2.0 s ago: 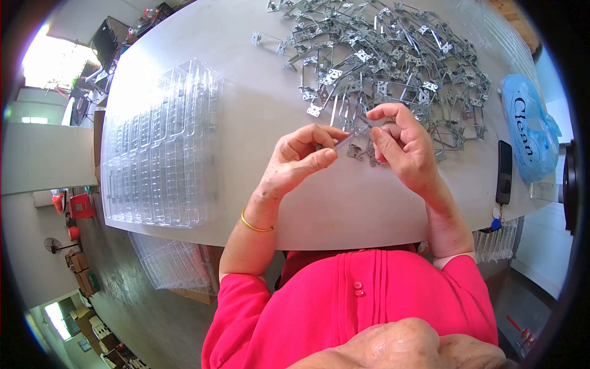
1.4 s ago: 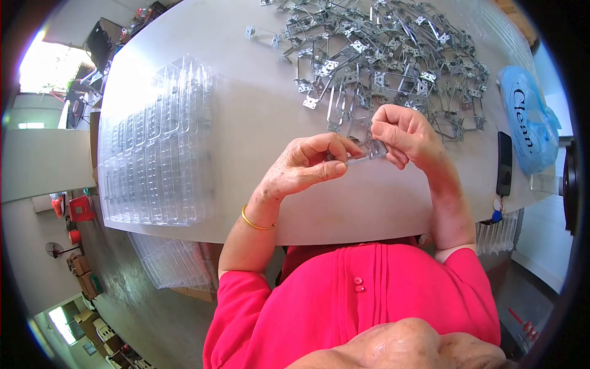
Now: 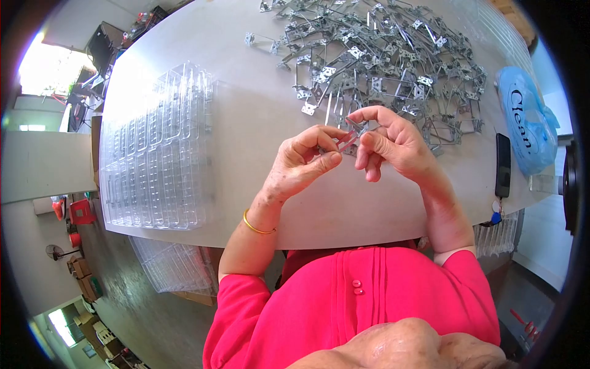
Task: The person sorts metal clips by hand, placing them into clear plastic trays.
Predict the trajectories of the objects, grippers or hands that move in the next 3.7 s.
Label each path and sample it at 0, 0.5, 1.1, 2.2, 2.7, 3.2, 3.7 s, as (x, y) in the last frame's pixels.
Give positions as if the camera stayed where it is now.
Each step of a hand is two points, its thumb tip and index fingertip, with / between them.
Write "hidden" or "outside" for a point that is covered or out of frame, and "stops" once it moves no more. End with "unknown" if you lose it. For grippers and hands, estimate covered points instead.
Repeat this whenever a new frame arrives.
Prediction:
metal wire clip with end plates: (345, 141) (339, 149) (345, 139) (346, 135) (352, 123) (280, 119) (93, 152)
small thin metal tool: (353, 124) (353, 131) (364, 117) hidden hidden hidden hidden
left hand: (339, 158)/(335, 158) (342, 161)/(335, 159) (341, 158)/(335, 156) (335, 143)/(327, 125) (335, 141)/(329, 130) (259, 128)/(256, 120) (93, 159)/(94, 163)
right hand: (368, 130)/(355, 119) (360, 135)/(354, 134) (376, 118)/(375, 115) (376, 110)/(375, 111) (395, 98)/(388, 95) (352, 136)/(353, 140) (314, 205)/(313, 204)

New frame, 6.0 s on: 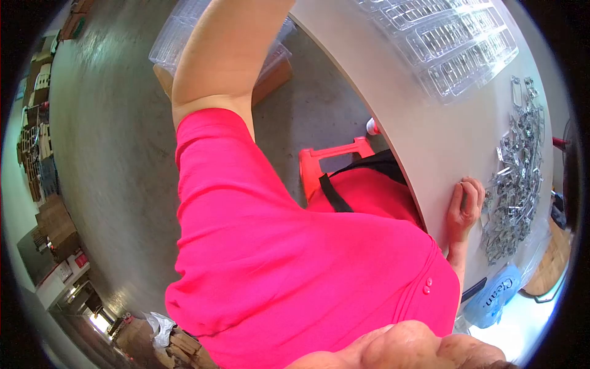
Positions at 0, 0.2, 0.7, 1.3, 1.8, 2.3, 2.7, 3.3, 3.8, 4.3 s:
metal wire clip with end plates: hidden hidden hidden hidden hidden (521, 127) (521, 127) (524, 124) (516, 188) (516, 200)

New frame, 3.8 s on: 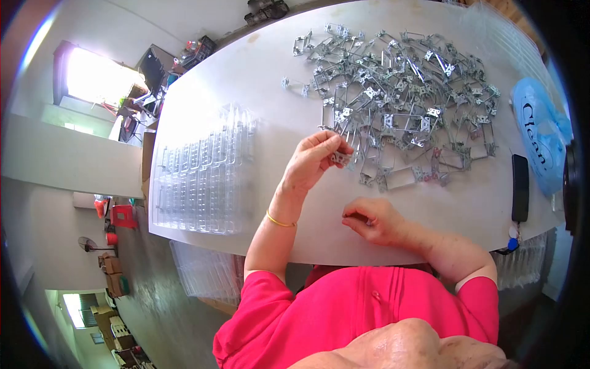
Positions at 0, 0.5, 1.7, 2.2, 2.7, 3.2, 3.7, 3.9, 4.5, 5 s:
metal wire clip with end plates: (346, 148) (343, 162) (341, 168) (333, 162) (334, 159) (343, 166) (350, 166) (349, 164) (354, 166) (362, 172)
small thin metal tool: hidden (353, 216) (352, 213) (353, 212) (355, 211) (363, 197) (364, 155) (364, 154) (363, 152) (372, 155)
left hand: (336, 136)/(344, 143) (330, 162)/(336, 170) (326, 169)/(341, 162) (318, 164)/(341, 151) (344, 178)/(337, 163) (341, 166)/(348, 166) (339, 168)/(347, 171) (338, 168)/(345, 170) (350, 175)/(349, 169) (352, 181)/(352, 170)
right hand: (349, 224)/(349, 216) (351, 218)/(357, 213) (352, 216)/(356, 211) (352, 215)/(356, 210) (353, 214)/(359, 208) (365, 198)/(368, 191) (369, 162)/(372, 156) (369, 162)/(373, 156) (372, 159)/(374, 155) (376, 160)/(370, 158)

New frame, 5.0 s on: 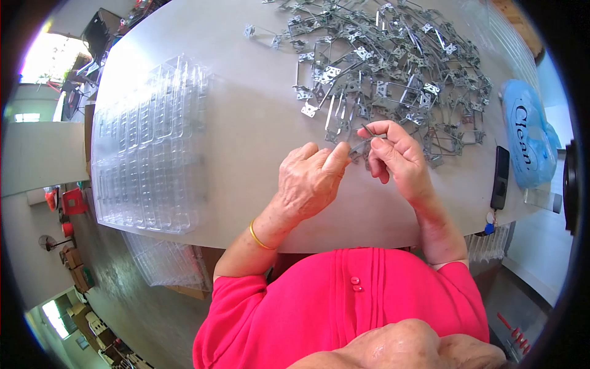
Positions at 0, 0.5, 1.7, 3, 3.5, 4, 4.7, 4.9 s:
metal wire clip with end plates: (357, 150) (354, 152) (365, 169) (344, 148) (355, 165) (351, 156) (350, 152) (343, 146)
small thin metal tool: (370, 131) (370, 134) (376, 149) (362, 142) (376, 162) (382, 143) (363, 153) (368, 145)
left hand: (341, 160)/(344, 148) (348, 164)/(352, 150) (354, 182)/(363, 165) (342, 156)/(342, 145) (351, 174)/(353, 162) (347, 158)/(354, 161) (348, 159)/(349, 152) (342, 155)/(343, 153)
right hand: (377, 138)/(366, 133) (380, 139)/(368, 139) (381, 144)/(378, 154) (371, 145)/(367, 153) (377, 141)/(370, 156) (391, 138)/(391, 138) (368, 156)/(380, 161) (374, 153)/(384, 154)

